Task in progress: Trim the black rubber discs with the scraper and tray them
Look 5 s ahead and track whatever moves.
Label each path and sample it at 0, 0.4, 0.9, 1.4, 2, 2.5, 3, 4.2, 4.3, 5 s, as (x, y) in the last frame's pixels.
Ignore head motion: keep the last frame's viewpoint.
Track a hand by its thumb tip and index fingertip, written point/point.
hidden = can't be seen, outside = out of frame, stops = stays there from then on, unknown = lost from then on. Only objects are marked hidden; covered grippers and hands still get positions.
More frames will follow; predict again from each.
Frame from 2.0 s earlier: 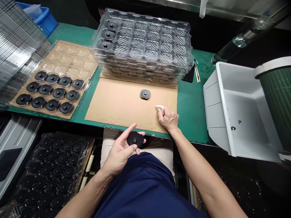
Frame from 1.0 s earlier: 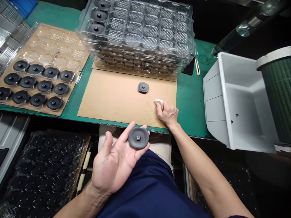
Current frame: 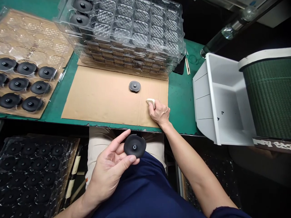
black rubber disc: (135, 147) (135, 147) (133, 152) (125, 154) (120, 146) (124, 146) (125, 147) (126, 147) (132, 150) (120, 140)
cream wedge-shaped scraper: (151, 102) (151, 102) (151, 102) (144, 123) (144, 147) (143, 129) (142, 129) (148, 132) (145, 130) (151, 102)
left hand: (136, 154)/(129, 130) (137, 153)/(127, 129) (136, 152)/(128, 133) (128, 155)/(124, 137) (122, 146)/(119, 131) (124, 146)/(127, 135) (126, 147)/(122, 132) (128, 147)/(124, 131) (134, 150)/(127, 132) (113, 145)/(117, 142)
right hand: (150, 103)/(153, 107) (150, 103)/(153, 107) (150, 104)/(153, 107) (145, 123)/(146, 128) (144, 155)/(149, 158) (143, 132)/(146, 139) (141, 133)/(138, 135) (145, 138)/(141, 140) (144, 135)/(140, 136) (153, 104)/(153, 108)

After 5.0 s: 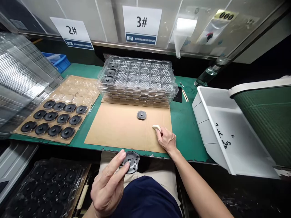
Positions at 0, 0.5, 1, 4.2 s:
black rubber disc: (131, 162) (132, 154) (132, 83) (115, 59)
black rubber disc: (141, 115) (141, 115) (141, 115) (145, 162)
cream wedge-shaped scraper: (156, 128) (156, 127) (156, 126) (160, 165)
left hand: (125, 167)/(129, 164) (123, 162)/(132, 158) (129, 81)/(129, 77) (148, 187)/(144, 158)
right hand: (158, 129)/(159, 133) (157, 130)/(158, 133) (159, 127)/(156, 128) (159, 170)/(153, 164)

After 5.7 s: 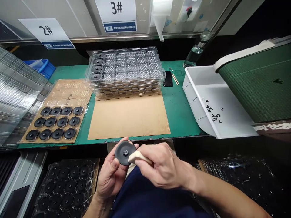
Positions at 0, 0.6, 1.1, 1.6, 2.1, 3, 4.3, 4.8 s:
black rubber disc: (125, 153) (127, 157) (127, 157) (129, 155) (132, 163) (128, 158) (122, 158) (121, 154)
cream wedge-shaped scraper: (137, 157) (137, 156) (138, 154) (140, 149) (130, 159) (126, 152) (118, 153) (120, 147)
left hand: (118, 156)/(125, 139) (119, 150)/(129, 144) (122, 148)/(132, 145) (123, 147)/(133, 146) (128, 146)/(138, 155) (124, 145)/(132, 149) (114, 150)/(122, 145) (115, 154)/(118, 140)
right hand: (141, 156)/(148, 162) (140, 157)/(145, 162) (139, 153)/(145, 157) (141, 153)/(145, 157) (137, 158)/(137, 154) (132, 155)/(133, 152) (124, 153)/(122, 150) (123, 146)/(127, 146)

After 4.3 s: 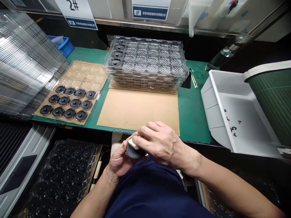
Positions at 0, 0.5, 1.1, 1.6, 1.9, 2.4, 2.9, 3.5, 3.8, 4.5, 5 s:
black rubber disc: (135, 149) (135, 145) (131, 141) (133, 141) (133, 142) (134, 144) (135, 152) (133, 137) (127, 135) (136, 144) (140, 143)
cream wedge-shaped scraper: (133, 144) (137, 138) (139, 148) (141, 148) (140, 149) (143, 139) (137, 146) (136, 141) (137, 140) (140, 136) (156, 114)
left hand: (128, 140)/(136, 137) (129, 144)/(132, 131) (127, 146)/(125, 131) (126, 143)/(127, 130) (126, 142)/(129, 130) (126, 139)/(133, 132) (130, 140)/(137, 144) (132, 145)/(128, 129) (128, 144)/(120, 127) (130, 141)/(130, 129) (133, 140)/(134, 128)
right hand: (140, 145)/(137, 141) (140, 138)/(143, 139) (143, 147)/(145, 151) (145, 146)/(147, 150) (145, 146)/(148, 150) (145, 142)/(149, 144) (141, 149)/(144, 147) (137, 141)/(140, 147) (136, 141)/(140, 147) (141, 138)/(144, 140) (159, 127)/(156, 129)

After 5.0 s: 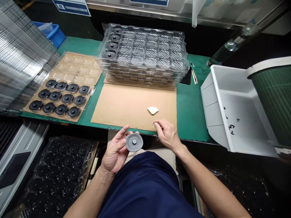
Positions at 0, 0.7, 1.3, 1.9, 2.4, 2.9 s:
black rubber disc: (134, 142) (143, 146) (143, 144) (142, 146) (144, 143) (145, 144)
left hand: (127, 139)/(128, 127) (151, 150)/(145, 131) (142, 148)/(140, 131) (140, 138)/(145, 134) (148, 152)/(143, 131) (142, 148)/(143, 133)
right hand: (155, 125)/(152, 127) (149, 144)/(148, 152) (146, 145)/(147, 154) (147, 144)/(145, 154) (153, 137)/(150, 154) (149, 143)/(149, 152)

